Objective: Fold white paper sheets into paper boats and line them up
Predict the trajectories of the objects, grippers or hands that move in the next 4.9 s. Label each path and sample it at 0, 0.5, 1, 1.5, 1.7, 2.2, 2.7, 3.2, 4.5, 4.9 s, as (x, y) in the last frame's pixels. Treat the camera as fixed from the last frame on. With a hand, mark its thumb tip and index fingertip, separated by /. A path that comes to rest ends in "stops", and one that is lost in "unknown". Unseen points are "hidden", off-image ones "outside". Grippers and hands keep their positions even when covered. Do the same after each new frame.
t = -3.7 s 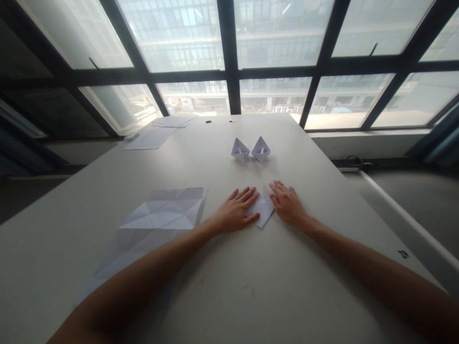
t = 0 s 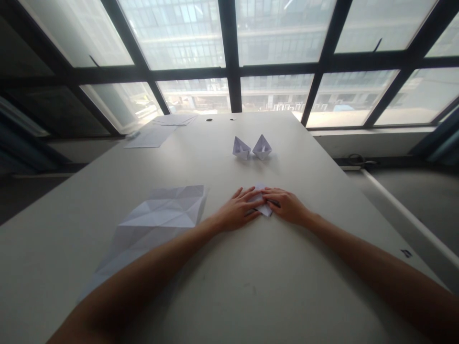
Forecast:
small folded white paper: (263, 201) (262, 200) (260, 199) (260, 203) (261, 207) (262, 212) (261, 212) (262, 211) (256, 199) (257, 198)
left hand: (260, 214)/(268, 201) (257, 202)/(261, 199) (252, 199)/(256, 199) (249, 194)/(253, 193) (249, 197)/(255, 189) (255, 205)/(264, 193) (254, 203)/(263, 192) (254, 203)/(262, 192) (256, 205)/(252, 187) (255, 203)/(244, 184)
right hand: (270, 203)/(258, 199) (277, 205)/(260, 196) (271, 199)/(265, 200) (273, 194)/(269, 196) (272, 196)/(268, 193) (265, 204)/(259, 205) (263, 208)/(257, 209) (267, 200)/(268, 202) (259, 207)/(255, 190) (265, 201)/(269, 184)

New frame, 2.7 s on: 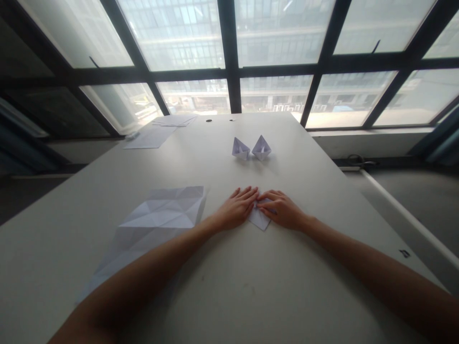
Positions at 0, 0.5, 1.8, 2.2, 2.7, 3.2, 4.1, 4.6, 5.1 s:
small folded white paper: (260, 213) (261, 211) (255, 200) (256, 198) stops
left hand: (254, 204)/(262, 193) (254, 204)/(261, 193) (255, 206)/(251, 187) (254, 204)/(243, 185) (256, 208)/(255, 188) (258, 213)/(254, 187) (258, 208)/(257, 192) (252, 198)/(255, 195) (246, 200)/(258, 194)
right hand: (262, 209)/(256, 210) (266, 200)/(267, 203) (258, 208)/(254, 191) (264, 201)/(268, 184) (262, 207)/(258, 189) (262, 209)/(258, 189) (264, 205)/(259, 195) (266, 199)/(261, 197) (273, 198)/(259, 193)

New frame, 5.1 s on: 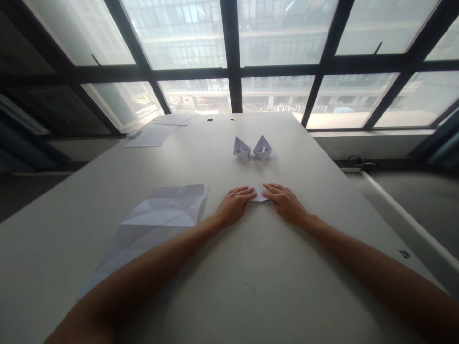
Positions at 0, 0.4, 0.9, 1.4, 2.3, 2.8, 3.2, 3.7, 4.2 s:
left hand: (247, 199)/(259, 194) (261, 212)/(261, 190) (253, 205)/(254, 188) (261, 211)/(261, 190) (259, 210)/(261, 191) (253, 207)/(240, 191) (257, 206)/(257, 190) stops
right hand: (273, 198)/(260, 193) (260, 210)/(255, 191) (259, 215)/(252, 194) (258, 210)/(257, 189) (259, 209)/(256, 191) (260, 208)/(256, 193) (260, 206)/(253, 197) (260, 203)/(260, 187) (259, 208)/(255, 189)

